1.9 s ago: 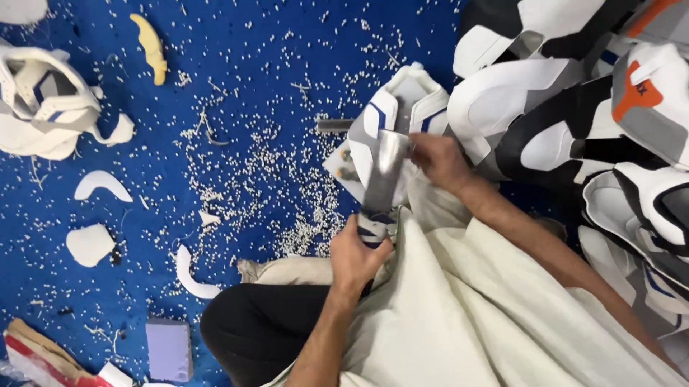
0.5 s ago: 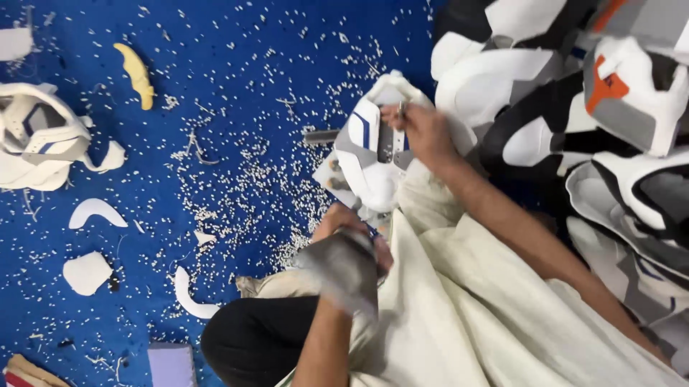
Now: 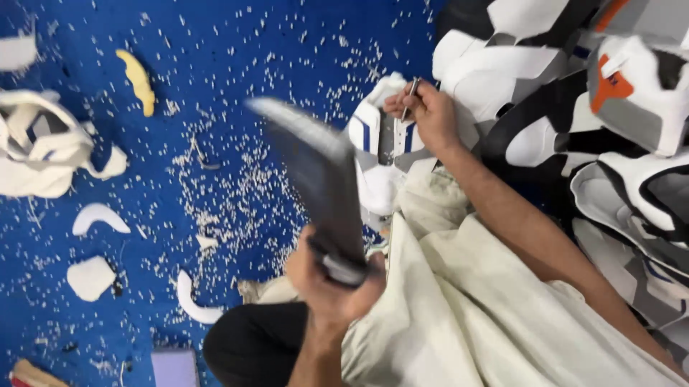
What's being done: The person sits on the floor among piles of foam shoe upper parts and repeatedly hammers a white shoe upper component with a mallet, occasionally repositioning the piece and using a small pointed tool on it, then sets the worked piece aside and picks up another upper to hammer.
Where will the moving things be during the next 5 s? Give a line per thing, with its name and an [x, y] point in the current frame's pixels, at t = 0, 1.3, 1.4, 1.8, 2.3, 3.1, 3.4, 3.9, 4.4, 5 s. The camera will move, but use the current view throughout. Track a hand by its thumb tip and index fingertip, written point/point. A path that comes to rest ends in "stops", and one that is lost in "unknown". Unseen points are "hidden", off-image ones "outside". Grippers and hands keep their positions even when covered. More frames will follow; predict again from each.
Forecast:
flat metal mallet with wrapped handle: [321, 204] [336, 212] [322, 213] [282, 328] [269, 320] [319, 202] [333, 212] [265, 329] [325, 271] [322, 271]
small metal hole punch: [409, 99] [377, 146] [387, 121] [379, 138] [373, 130] [378, 93] [373, 133] [374, 111] [420, 106] [413, 126]
white and grey shoe upper with blue stripes: [388, 145] [388, 145] [388, 145] [388, 145] [388, 145] [388, 145] [388, 145] [388, 145] [385, 139] outside
black and white shoe upper: [508, 24] [508, 24] [508, 24] [508, 24] [508, 24] [508, 24] [508, 24] [508, 24] [508, 24] [511, 4]
left hand: [375, 255]/[337, 245] [371, 242]/[351, 235] [367, 246]/[348, 241] [363, 257]/[340, 251] [357, 258]/[331, 250] [366, 235]/[341, 230] [372, 223]/[350, 210] [361, 222]/[339, 221] [332, 222]/[301, 202] [286, 180]/[285, 176]
right hand: [409, 89]/[404, 96] [376, 151]/[369, 146] [379, 128]/[375, 130] [378, 142]/[369, 143] [368, 135]/[364, 132] [372, 90]/[368, 93] [377, 124]/[365, 116] [370, 117]/[365, 115] [427, 109]/[416, 105] [449, 48]/[463, 29]

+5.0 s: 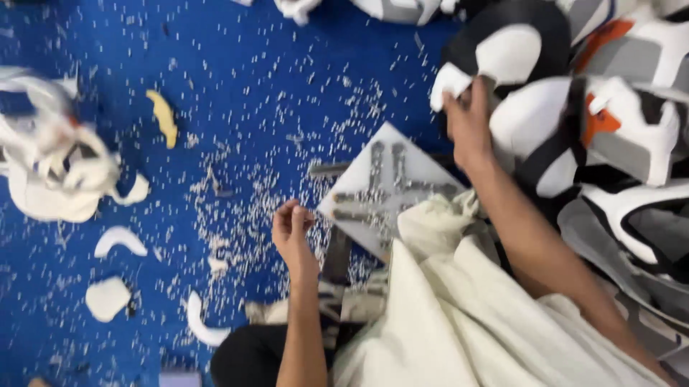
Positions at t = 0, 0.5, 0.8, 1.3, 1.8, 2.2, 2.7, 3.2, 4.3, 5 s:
flat metal mallet with wrapped handle: [333, 277] [333, 277] [333, 277] [333, 277] [333, 277] [339, 269] [327, 270] [359, 230] [298, 308] [370, 209]
small metal hole punch: [413, 163] [405, 183] [400, 197] [421, 175] [435, 161] [408, 157] [398, 172] hidden [401, 153] [400, 156]
white and grey shoe upper with blue stripes: [38, 113] [70, 82] stops
black and white shoe upper: [501, 59] [362, 207] [355, 215] [383, 179] [386, 180] [378, 174] stops
left hand: [293, 209]/[292, 205] [366, 219]/[323, 173] [335, 220]/[329, 197] [372, 230]/[380, 210] [398, 245]/[398, 220] [355, 315]/[326, 268] [360, 321]/[326, 287] [389, 274]/[368, 259] [380, 279]/[352, 263] [391, 253]/[369, 237]
right hand: [447, 94]/[459, 77] [400, 224]/[395, 195] [383, 242]/[366, 179] [427, 188]/[414, 171] [425, 170]/[416, 165] [401, 162]/[403, 159] [393, 178]/[392, 177] [400, 186]/[388, 179] [395, 156]/[394, 160] [399, 160]/[393, 155]

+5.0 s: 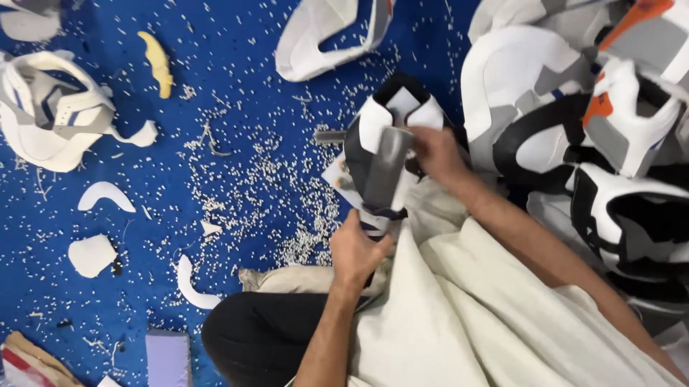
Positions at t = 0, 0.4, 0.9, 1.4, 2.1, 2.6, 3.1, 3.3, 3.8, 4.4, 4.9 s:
flat metal mallet with wrapped handle: [384, 185] [365, 238] [314, 320] [327, 223] [327, 207] [344, 250] [339, 265] [355, 197] [353, 195] [345, 192] [339, 226]
small metal hole punch: [405, 131] [404, 133] [407, 119] [381, 147] [396, 118] [379, 159] [387, 142] [391, 124] [392, 116] [393, 92] [401, 98]
left hand: [390, 234]/[368, 216] [390, 233]/[365, 215] [379, 242]/[354, 229] [363, 264]/[340, 258] [364, 249]/[342, 244] [371, 246]/[350, 233] [371, 251]/[347, 234] [375, 241]/[354, 233] [373, 235]/[351, 224] [374, 237]/[349, 226] [356, 265]/[338, 258]
right hand: [404, 136]/[397, 129] [403, 133]/[397, 132] [399, 120]/[395, 120] [377, 146]/[372, 144] [389, 128]/[387, 131] [381, 155]/[372, 153] [381, 145]/[374, 144] [385, 129]/[380, 127] [386, 119]/[380, 116] [390, 89]/[385, 93] [402, 95]/[396, 101]

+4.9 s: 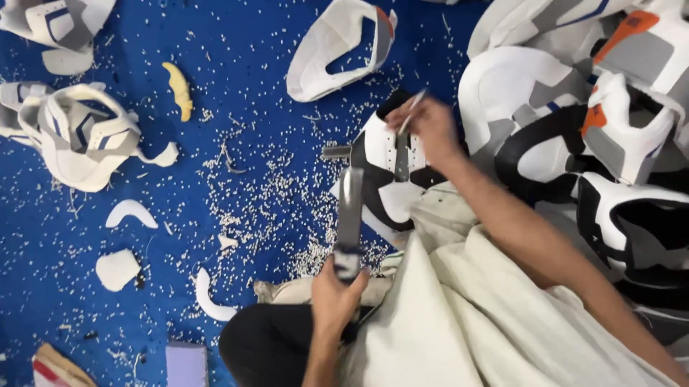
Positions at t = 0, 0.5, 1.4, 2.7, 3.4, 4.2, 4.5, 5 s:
flat metal mallet with wrapped handle: [349, 231] [345, 299] [345, 299] [345, 299] [351, 265] [361, 210] [335, 226] [372, 192]
small metal hole punch: [411, 112] [482, 112] [456, 145] [439, 175] [418, 148] [434, 132] [416, 145] [423, 136]
black and white shoe upper: [401, 161] [419, 127] [90, 33] stops
white and grey shoe upper with blue stripes and orange tab: [340, 51] [340, 51] [380, 149] [402, 152] [405, 147] stops
left hand: [366, 271]/[350, 265] [398, 126]/[371, 110] [356, 206]/[345, 171] [401, 216]/[403, 190] [371, 292]/[343, 265] [387, 264]/[368, 248] [379, 284]/[353, 265] [389, 249]/[372, 230]
right hand: [411, 109]/[406, 115] [469, 122]/[462, 108] [431, 160]/[427, 143] [438, 178]/[421, 162] [412, 154]/[412, 154] [423, 136]/[418, 142] [408, 145]/[406, 148] [418, 137]/[410, 136]

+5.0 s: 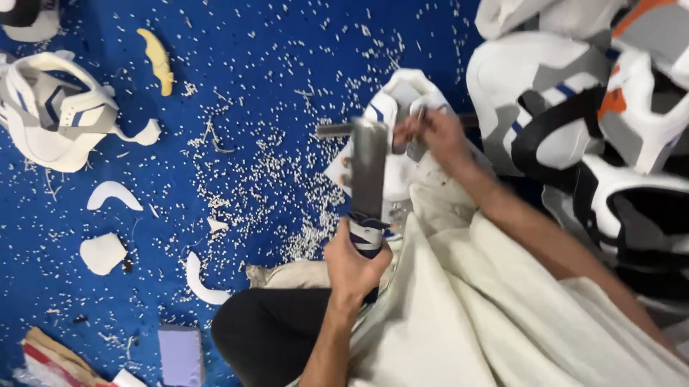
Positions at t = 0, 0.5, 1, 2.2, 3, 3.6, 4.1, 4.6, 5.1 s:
flat metal mallet with wrapped handle: [368, 191] [384, 183] [379, 176] [377, 187] [365, 192] [355, 241] [324, 297] [344, 256] [350, 243]
small metal hole punch: [420, 120] [420, 122] [419, 113] [444, 80] [408, 116] [382, 142] [393, 126] [395, 119] [388, 104]
left hand: [384, 245]/[366, 225] [396, 231]/[376, 216] [396, 226]/[372, 206] [390, 229]/[368, 217] [376, 241]/[357, 222] [376, 242]/[358, 226] [376, 239]/[357, 237] [376, 233]/[355, 229] [381, 226]/[355, 212]
right hand: [415, 122]/[406, 120] [414, 128]/[409, 128] [412, 123]/[406, 123] [443, 72]/[437, 79] [388, 150]/[373, 141] [384, 144]/[370, 137] [385, 133]/[381, 131] [387, 126]/[379, 124] [381, 110]/[380, 112]

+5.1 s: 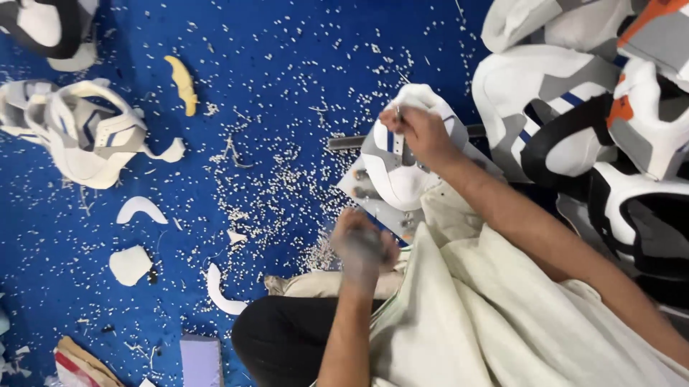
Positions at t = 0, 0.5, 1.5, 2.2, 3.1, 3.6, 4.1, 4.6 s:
flat metal mallet with wrapped handle: [362, 249] [312, 324] [369, 259] stops
small metal hole punch: [397, 114] [401, 101] [476, 107] [484, 112] [460, 144] [484, 146] [506, 148] [511, 143]
white and grey shoe upper with blue stripes and orange tab: [409, 146] [409, 146] outside outside hidden hidden hidden hidden
white and grey shoe upper with blue stripe: hidden hidden outside [362, 81] [244, 170] stops
white shoe upper with grey and orange heel: hidden hidden hidden hidden [378, 162] [388, 122] stops
long dark metal bar: [347, 143] [347, 143] [347, 143] hidden hidden [466, 124] [341, 155] [347, 145]
left hand: [390, 231]/[365, 218] [380, 259]/[341, 245] [373, 21]/outside [358, 152]/[360, 96] [366, 222]/[364, 188] [349, 169]/[341, 148] [354, 164]/[347, 151] [359, 160]/[355, 150]
right hand: [391, 120]/[390, 122] [400, 104]/[399, 108] [465, 108]/[451, 101] [473, 118]/[459, 117] [438, 150]/[432, 149] [515, 125]/[497, 98] [487, 148]/[489, 139] [487, 148]/[492, 137]

